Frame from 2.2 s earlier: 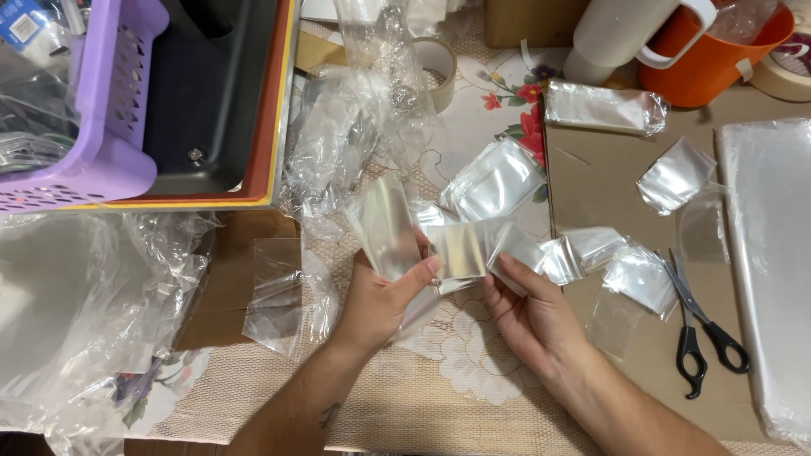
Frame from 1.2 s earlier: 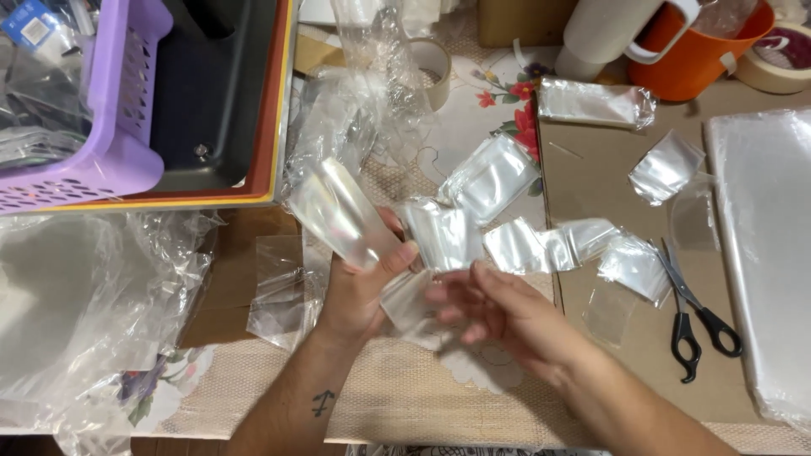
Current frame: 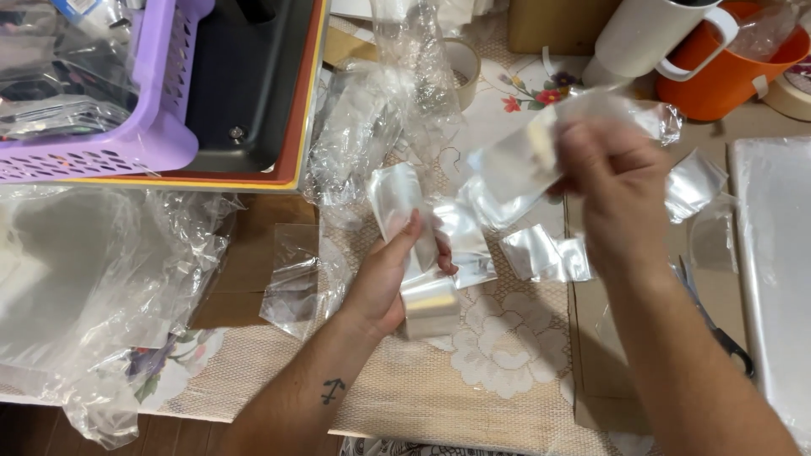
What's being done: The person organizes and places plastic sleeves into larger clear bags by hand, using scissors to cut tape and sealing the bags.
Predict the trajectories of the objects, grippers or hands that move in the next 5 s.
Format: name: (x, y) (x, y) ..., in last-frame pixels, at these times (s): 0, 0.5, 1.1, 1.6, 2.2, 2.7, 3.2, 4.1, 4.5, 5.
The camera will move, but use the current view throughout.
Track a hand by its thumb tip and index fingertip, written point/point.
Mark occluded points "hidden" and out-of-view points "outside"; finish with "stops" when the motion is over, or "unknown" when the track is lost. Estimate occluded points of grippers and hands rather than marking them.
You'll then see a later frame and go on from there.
stack of long clear plastic sleeves: (416, 251) (422, 254) (408, 252) (356, 229) (361, 230) (368, 232) (370, 230) (381, 235) (383, 236) (393, 238)
thin bunch of clear plastic sleeves: (532, 152) (448, 251) (482, 229) (578, 201) (573, 225) stops
left hand: (422, 213)/(440, 227) (402, 212)/(456, 229) (410, 212)/(434, 222) (372, 194)/(383, 195) (378, 197)/(387, 198) (383, 203)/(399, 203) (383, 202)/(399, 202) (388, 203)/(405, 206) (393, 205)/(409, 207) (403, 208)/(418, 212)
right hand: (565, 138)/(556, 141) (464, 226)/(455, 222) (500, 205)/(496, 188) (597, 180)/(608, 169) (578, 202)/(596, 184) (513, 187)/(535, 154) (537, 219)/(500, 151) (520, 172)/(555, 154) (515, 188)/(541, 150) (516, 183)/(531, 145)

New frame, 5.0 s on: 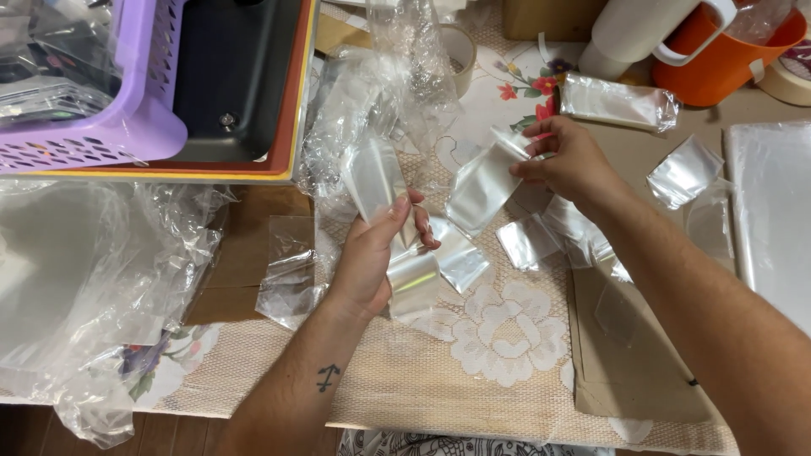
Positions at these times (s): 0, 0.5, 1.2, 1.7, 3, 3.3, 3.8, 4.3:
stack of long clear plastic sleeves: (393, 228) (393, 228) (393, 227) (413, 236) (400, 229) (416, 235) (422, 231) (443, 238)
stack of long clear plastic sleeves: (488, 182) (496, 186) (487, 185) (485, 188) (527, 185) (478, 200) (455, 201) (482, 204)
left hand: (403, 198)/(418, 201) (403, 199)/(419, 202) (403, 196)/(420, 201) (426, 212)/(440, 220) (411, 199)/(425, 203) (421, 208)/(441, 218) (473, 236)/(453, 215) (480, 261)/(476, 242)
right hand: (516, 172)/(530, 133) (527, 213)/(518, 145) (508, 193)/(502, 133) (495, 183)/(509, 154) (544, 185)/(537, 194) (505, 193)/(484, 190) (482, 192)/(456, 198) (486, 201)/(464, 211)

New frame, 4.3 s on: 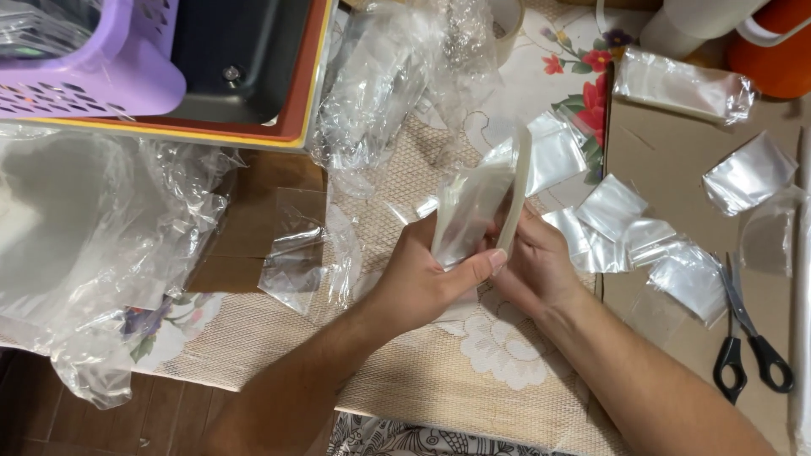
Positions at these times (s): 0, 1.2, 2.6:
stack of long clear plastic sleeves: (464, 231) (456, 219) (414, 208)
stack of long clear plastic sleeves: (516, 200) (504, 193) (467, 202)
left hand: (503, 261)/(501, 239) (485, 232)/(462, 228) (452, 194)/(450, 186)
right hand: (515, 191)/(489, 201) (522, 188)/(490, 175) (474, 203)/(468, 206)

